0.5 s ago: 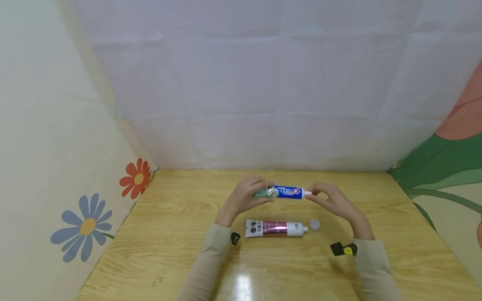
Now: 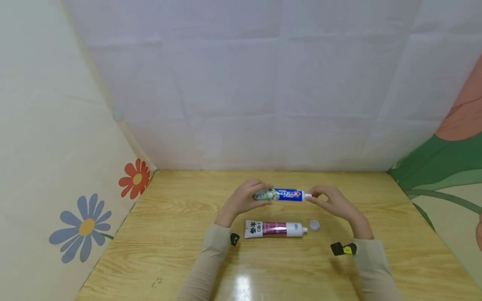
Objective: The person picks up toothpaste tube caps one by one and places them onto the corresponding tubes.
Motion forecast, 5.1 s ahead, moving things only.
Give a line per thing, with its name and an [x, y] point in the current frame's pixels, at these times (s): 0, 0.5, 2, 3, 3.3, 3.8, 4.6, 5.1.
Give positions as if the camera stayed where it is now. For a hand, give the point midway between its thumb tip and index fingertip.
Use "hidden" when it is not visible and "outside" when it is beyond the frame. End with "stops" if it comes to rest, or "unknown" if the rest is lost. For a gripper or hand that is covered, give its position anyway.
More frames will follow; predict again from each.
blue and green toothpaste tube: [280, 195] [279, 196] [279, 202] [278, 206] stops
left hand: [264, 197] [262, 199] [259, 204] [258, 208] stops
right hand: [298, 199] [298, 200] [296, 206] [296, 209] stops

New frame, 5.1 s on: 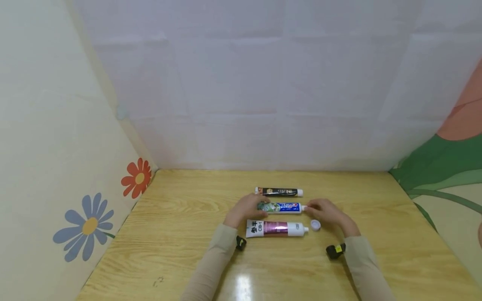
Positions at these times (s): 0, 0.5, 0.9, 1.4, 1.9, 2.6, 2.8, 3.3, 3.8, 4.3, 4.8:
left hand: [261, 209] [262, 208] [264, 208] [266, 212] [265, 219] [264, 229] [264, 230] [263, 230] [262, 229] [262, 227] [260, 224]
right hand: [298, 211] [297, 209] [295, 206] [299, 207] [302, 211] [304, 222] stops

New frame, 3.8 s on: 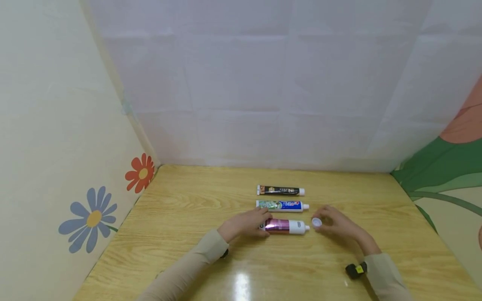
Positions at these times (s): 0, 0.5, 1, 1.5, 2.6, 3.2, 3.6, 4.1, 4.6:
pink and white toothpaste tube: [277, 226] [276, 225] [276, 222] [276, 217] [276, 212] [276, 213] [276, 210] [275, 204] [274, 199]
large white toothpaste cap: [316, 222] [316, 222] [316, 220] [316, 217] [316, 210] [315, 206] [317, 203] [318, 201] [318, 197]
left hand: [263, 227] [263, 225] [262, 222] [261, 218] [263, 215] [263, 215] [262, 212] [261, 206] [260, 201]
right hand: [306, 224] [306, 223] [306, 222] [306, 219] [305, 211] [305, 207] [306, 204] [307, 201] [307, 197]

